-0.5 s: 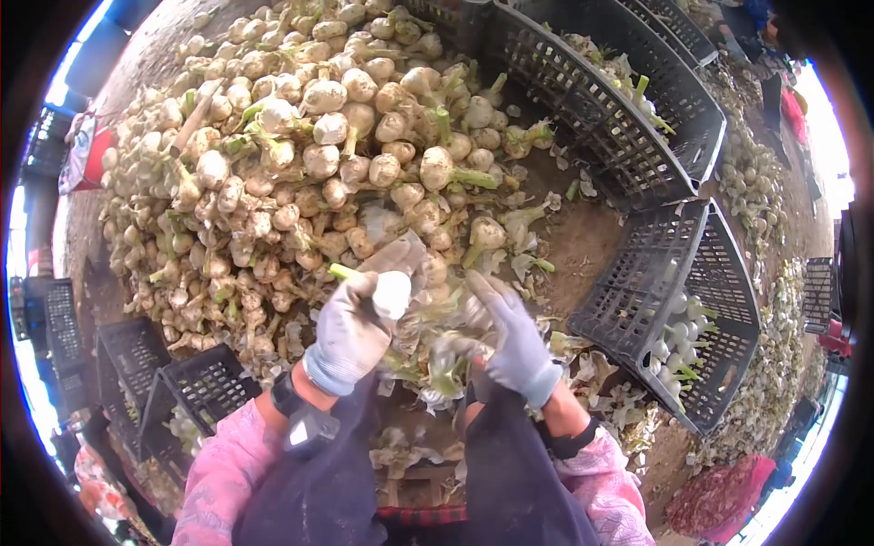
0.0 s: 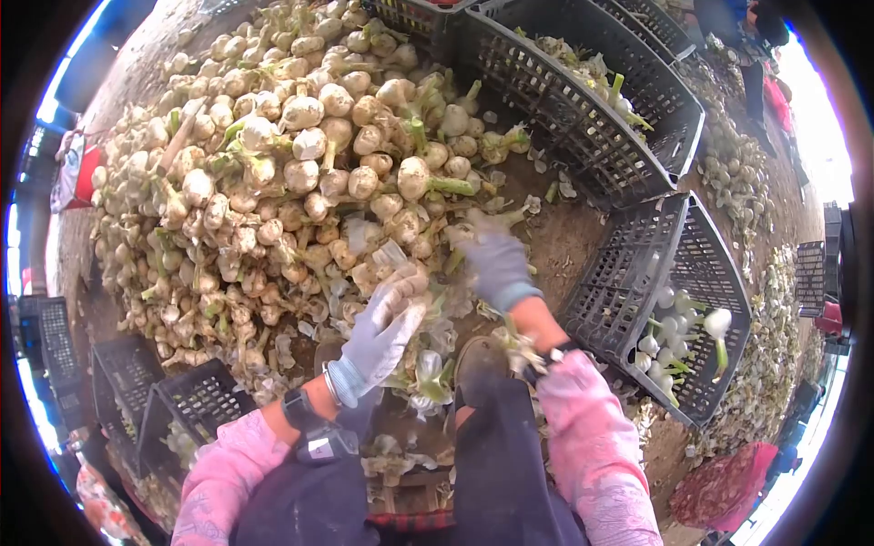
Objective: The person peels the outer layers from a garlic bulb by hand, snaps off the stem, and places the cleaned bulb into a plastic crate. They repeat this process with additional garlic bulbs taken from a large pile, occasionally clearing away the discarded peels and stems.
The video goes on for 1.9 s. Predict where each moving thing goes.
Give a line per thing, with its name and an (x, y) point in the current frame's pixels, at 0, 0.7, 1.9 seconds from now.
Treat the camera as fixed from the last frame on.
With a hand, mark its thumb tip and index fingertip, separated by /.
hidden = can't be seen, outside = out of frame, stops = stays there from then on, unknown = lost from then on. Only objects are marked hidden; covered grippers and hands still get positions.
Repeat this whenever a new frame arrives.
tan garlic bulb with pale green stem: (467, 236) (416, 305) (420, 345)
left hand: (418, 311)/(423, 285) (437, 337)/(413, 274) (417, 344)/(438, 308)
right hand: (490, 258)/(470, 222) (432, 310)/(422, 301) (439, 305)/(428, 286)

